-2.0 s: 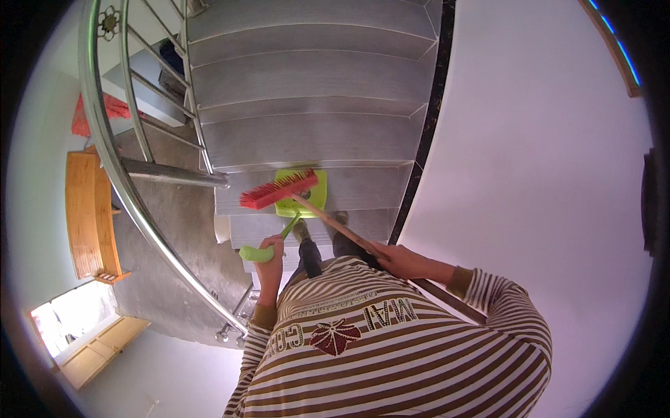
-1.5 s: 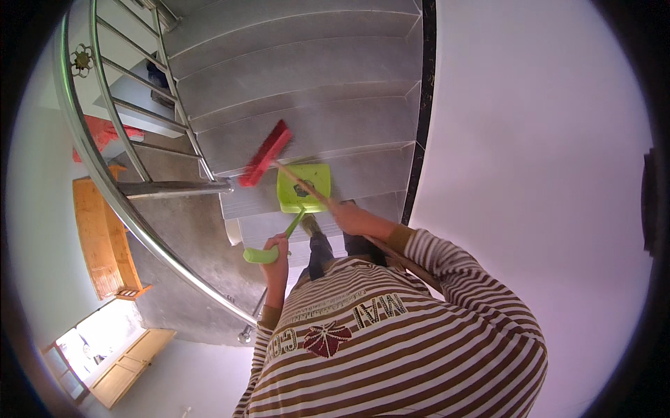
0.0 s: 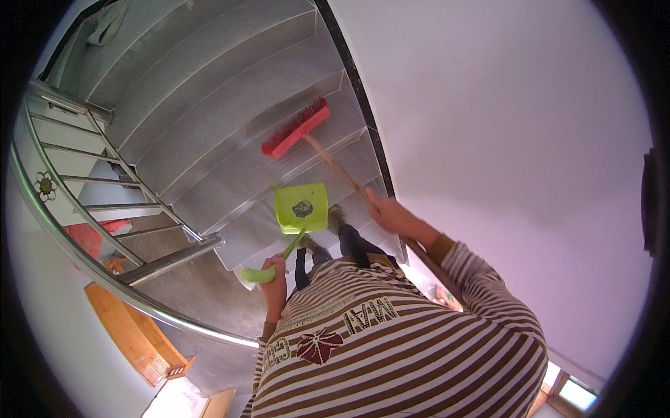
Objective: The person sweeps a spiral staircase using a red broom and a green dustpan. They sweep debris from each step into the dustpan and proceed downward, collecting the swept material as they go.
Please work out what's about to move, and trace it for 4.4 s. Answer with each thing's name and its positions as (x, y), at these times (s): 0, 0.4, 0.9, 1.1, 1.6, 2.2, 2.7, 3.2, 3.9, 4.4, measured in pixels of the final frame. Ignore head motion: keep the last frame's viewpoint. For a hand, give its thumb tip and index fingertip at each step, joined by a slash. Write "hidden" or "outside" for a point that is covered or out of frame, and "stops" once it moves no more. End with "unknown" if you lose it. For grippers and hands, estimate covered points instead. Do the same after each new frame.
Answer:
red broom with wooden handle: (308, 137) (334, 159) (303, 153) (320, 129) (290, 200) (341, 160) (263, 206) (238, 248) (245, 281) (229, 285)
green long-handled dustpan: (301, 210) (298, 217) (285, 227) (280, 232) (270, 243) (283, 235) (267, 244) (271, 280) (278, 299) (274, 313)
left hand: (281, 261)/(283, 260) (280, 268)/(281, 268) (273, 282)/(274, 283) (269, 287)/(268, 288) (272, 300)/(272, 300) (281, 296)/(282, 297) (287, 296)/(289, 297) (304, 324)/(306, 323) (298, 326)/(299, 324) (304, 335)/(306, 334)
right hand: (374, 210)/(369, 190) (381, 227)/(380, 206) (372, 216)/(367, 196) (371, 184)/(370, 171) (368, 258)/(363, 243) (396, 221)/(394, 204) (350, 226)/(339, 213) (323, 234)/(317, 225) (292, 238)/(283, 236) (266, 256)/(258, 256)

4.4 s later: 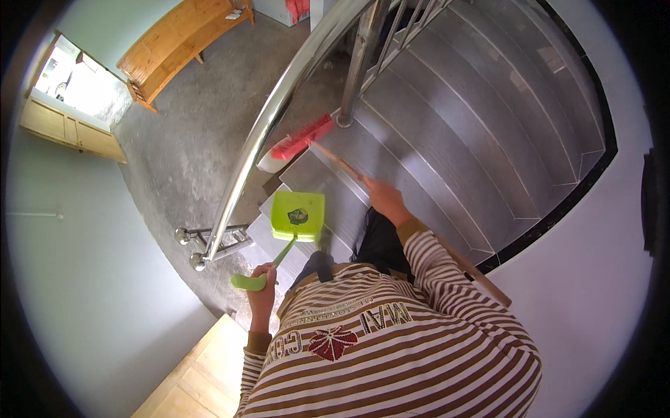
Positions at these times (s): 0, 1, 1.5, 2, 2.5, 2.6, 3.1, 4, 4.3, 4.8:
red broom with wooden handle: (313, 144) (383, 186) (383, 180) (415, 211) (437, 217) (447, 222) (391, 230) (376, 200) (375, 234) (414, 222)
green long-handled dustpan: (297, 217) (323, 219) (337, 218) (347, 221) (362, 231) (369, 234) (369, 239) (366, 242) (362, 244) (368, 244)
left hand: (273, 270)/(274, 272) (289, 261)/(289, 262) (294, 252)/(293, 253) (305, 251)/(304, 252) (326, 261)/(325, 260) (333, 263)/(331, 262) (340, 265)/(338, 266) (336, 268)/(334, 268) (338, 271)/(335, 270) (341, 272)/(338, 271)
right hand: (371, 192)/(366, 181) (430, 251)/(429, 241) (417, 258)/(418, 245) (425, 298)/(432, 286) (439, 305)/(448, 291) (440, 301)/(448, 288) (418, 326)/(427, 306) (405, 286)/(406, 266) (400, 315)/(402, 299) (421, 312)/(429, 295)

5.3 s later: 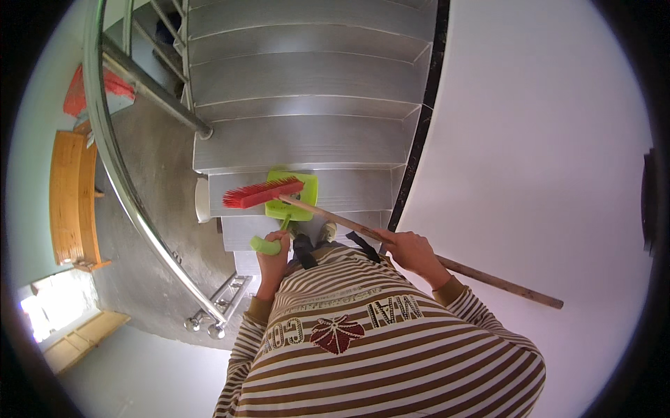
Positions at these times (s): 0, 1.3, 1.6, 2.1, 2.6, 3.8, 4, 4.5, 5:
red broom with wooden handle: (282, 198) (384, 137) (400, 129) (349, 183) (391, 138) (318, 176) (277, 187) (264, 182) (254, 204)
green long-handled dustpan: (292, 200) (308, 192) (312, 192) (312, 192) (311, 190) (302, 195) (304, 197) (281, 229) (269, 254)
left hand: (286, 237)/(285, 237) (284, 235)/(284, 236) (283, 231)/(283, 234) (286, 230)/(287, 231) (286, 231)/(286, 232) (289, 236)/(288, 238) (286, 246)/(286, 247) (278, 289)/(281, 290) (264, 298)/(265, 297)
right hand: (389, 246)/(377, 226) (441, 206)/(437, 192) (437, 196)/(435, 183) (414, 262)/(411, 245) (428, 214)/(427, 196) (399, 240)/(391, 222) (384, 238)/(372, 219) (366, 209)/(354, 196) (352, 222)/(341, 211)

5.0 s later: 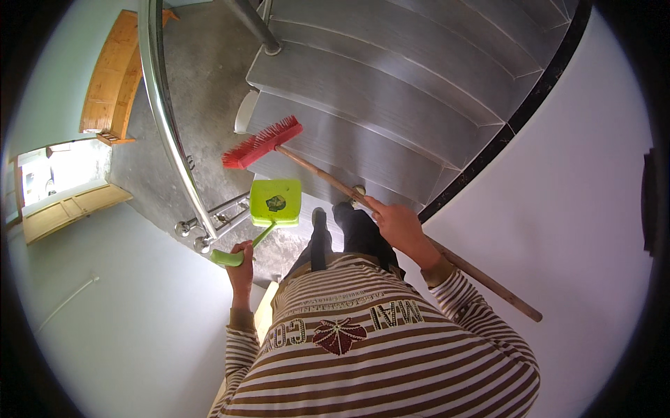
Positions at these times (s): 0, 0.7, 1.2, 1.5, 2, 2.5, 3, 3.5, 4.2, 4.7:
red broom with wooden handle: (278, 148) (242, 137) (294, 162) (311, 190) (298, 182) (291, 169) (344, 200) (359, 197) (335, 182) (291, 217)
green long-handled dustpan: (275, 204) (272, 202) (268, 214) (276, 218) (294, 223) (305, 227) (312, 229) stops
left hand: (250, 246)/(252, 246) (255, 242)/(255, 241) (252, 247)/(252, 247) (257, 245)/(258, 244) (272, 243)/(273, 242) (280, 247)/(280, 246) (287, 244)/(287, 242) (293, 243)/(293, 242) stops
right hand: (375, 215)/(369, 197) (297, 165)/(291, 155) (343, 223)/(341, 210) (353, 259)/(353, 244) (347, 241)/(344, 228) (332, 211)/(329, 200) (371, 273)/(376, 261) (372, 260)/(376, 250) (363, 251)/(366, 239) (347, 280)/(348, 266)

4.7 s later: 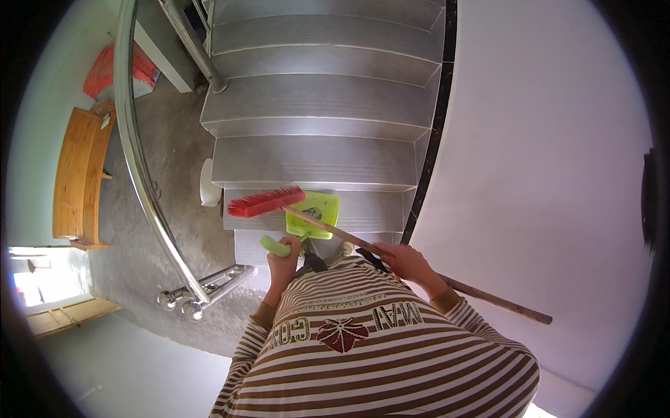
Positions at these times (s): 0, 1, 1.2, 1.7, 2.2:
red broom with wooden handle: (284, 208) (384, 165) (405, 159) (346, 202) (406, 184)
green long-handled dustpan: (312, 215) (322, 216) (327, 215) stops
right hand: (382, 259)/(375, 242) (430, 237)/(429, 227) (430, 222)/(431, 216) (418, 282)/(414, 269) (426, 258)/(430, 245)

